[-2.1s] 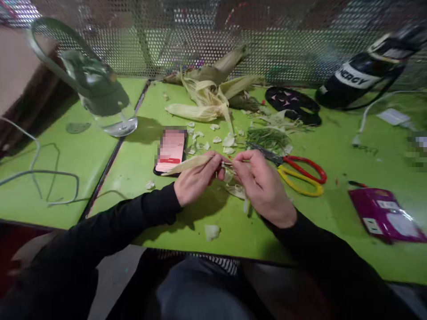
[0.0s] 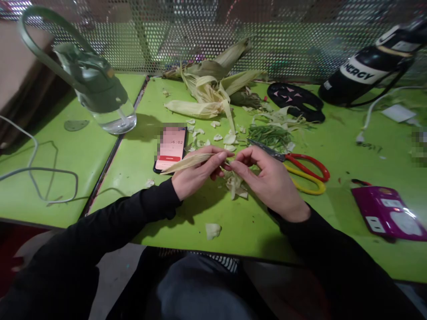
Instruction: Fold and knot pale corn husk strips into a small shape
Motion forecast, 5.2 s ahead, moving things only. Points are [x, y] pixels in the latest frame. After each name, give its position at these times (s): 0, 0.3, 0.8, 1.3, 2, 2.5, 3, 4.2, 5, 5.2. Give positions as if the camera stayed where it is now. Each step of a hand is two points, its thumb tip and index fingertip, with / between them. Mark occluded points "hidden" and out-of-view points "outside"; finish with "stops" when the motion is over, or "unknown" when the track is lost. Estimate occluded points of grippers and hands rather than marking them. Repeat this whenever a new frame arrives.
pale corn husk strips: [222, 157] [220, 158] [220, 158] [221, 163] [227, 157] [225, 161] [227, 163] [229, 158] [221, 166] [217, 166]
left hand: [230, 152]/[229, 159] [228, 152]/[228, 157] [232, 161]/[232, 150] [233, 163]/[233, 157] [229, 160]/[231, 151] [229, 165]/[233, 160] [232, 165]/[230, 162] [235, 160]/[227, 170] [225, 169]/[225, 173] [227, 180]/[226, 185]
right hand: [228, 162]/[233, 164] [229, 163]/[235, 160] [227, 168]/[229, 177] [221, 178]/[224, 188] [236, 158]/[236, 156] [236, 157]/[237, 160] [236, 155]/[236, 163] [236, 160]/[238, 164] [231, 161]/[229, 162] [219, 170]/[219, 163]

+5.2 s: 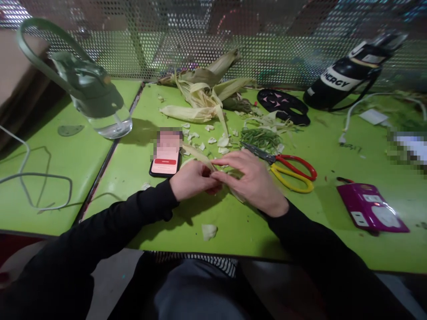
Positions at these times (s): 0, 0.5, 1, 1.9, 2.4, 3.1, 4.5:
pale corn husk strips: [212, 167] [211, 159] [211, 157] [220, 158] [215, 148] [212, 154] [222, 165]
left hand: [221, 180]/[221, 185] [217, 150]/[217, 153] [215, 154]/[216, 152] [219, 164]/[222, 160] [212, 149]/[213, 146] [215, 149]/[213, 148] [223, 172]/[221, 168]
right hand: [214, 170]/[213, 164] [214, 182]/[203, 184] [213, 188]/[203, 185] [231, 156]/[228, 156] [225, 160]/[232, 150] [215, 173]/[214, 173] [225, 169]/[223, 156]

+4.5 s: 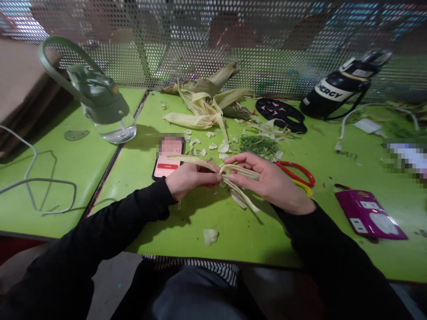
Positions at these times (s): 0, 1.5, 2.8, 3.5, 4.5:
pale corn husk strips: [222, 172] [229, 183] [225, 180] [225, 179] [226, 177]
left hand: [224, 178]/[222, 174] [233, 189]/[227, 187] [227, 184]/[223, 185] [222, 181]/[225, 178] [223, 181]/[227, 175]
right hand: [225, 175]/[223, 163] [234, 165]/[229, 165] [231, 176]/[227, 186] [230, 177]/[222, 177] [229, 175]/[229, 179]

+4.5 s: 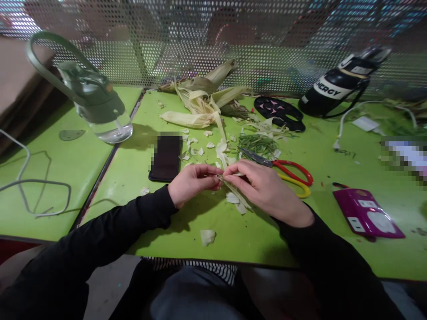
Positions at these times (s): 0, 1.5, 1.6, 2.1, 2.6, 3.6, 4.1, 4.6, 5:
pale corn husk strips: [223, 176] [223, 172] [222, 172] [224, 177] [217, 162] [217, 159] [220, 161] [217, 164] [221, 163]
left hand: [221, 180]/[224, 174] [223, 175]/[218, 172] [223, 174]/[218, 171] [227, 178]/[221, 172] [217, 163]/[211, 153] [223, 161]/[218, 156] [222, 165]/[223, 157] [216, 163]/[222, 158] [222, 164]/[221, 157]
right hand: [226, 174]/[226, 178] [226, 172]/[223, 172] [227, 170]/[225, 171] [227, 171]/[224, 172] [212, 174]/[209, 177] [205, 203]/[214, 213] [240, 154]/[226, 179] [220, 173]/[222, 169] [224, 165]/[223, 172]

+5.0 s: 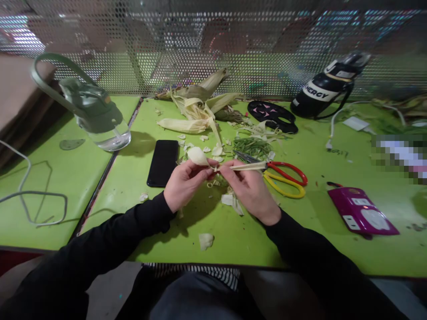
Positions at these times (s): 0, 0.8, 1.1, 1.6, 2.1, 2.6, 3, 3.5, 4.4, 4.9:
pale corn husk strips: [216, 168] [222, 175] [222, 175] [221, 174] [221, 177] [224, 182] [219, 174] [216, 174] [216, 174] [219, 177]
left hand: [216, 169]/[215, 162] [229, 190]/[219, 176] [227, 185]/[218, 174] [223, 181]/[218, 175] [225, 183]/[219, 177] [227, 190]/[222, 181] [218, 169]/[218, 169] [216, 170]/[212, 173] [224, 181]/[215, 173] [223, 185]/[215, 186]
right hand: [217, 169]/[218, 176] [227, 163]/[227, 165] [231, 162]/[229, 164] [223, 175]/[220, 172] [227, 180]/[222, 174] [224, 169]/[224, 174] [221, 169]/[226, 173] [213, 179]/[218, 179] [221, 175]/[219, 172] [219, 173]/[223, 167]

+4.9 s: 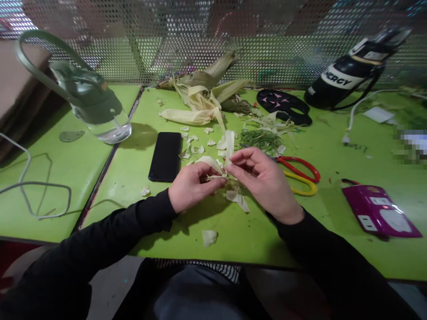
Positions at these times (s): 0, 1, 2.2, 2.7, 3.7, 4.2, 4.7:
pale corn husk strips: [225, 172] [218, 165] [217, 174] [220, 175] [218, 162] [215, 161] [214, 162]
left hand: [229, 181]/[221, 181] [219, 163]/[218, 161] [236, 187]/[232, 191] [221, 174]/[220, 176] [218, 166]/[217, 162] [214, 161]/[211, 163] [212, 162]/[215, 157]
right hand: [225, 167]/[230, 161] [225, 167]/[227, 169] [218, 171]/[220, 175] [228, 171]/[223, 171] [206, 184]/[210, 192] [213, 177]/[218, 187] [218, 170]/[223, 167]

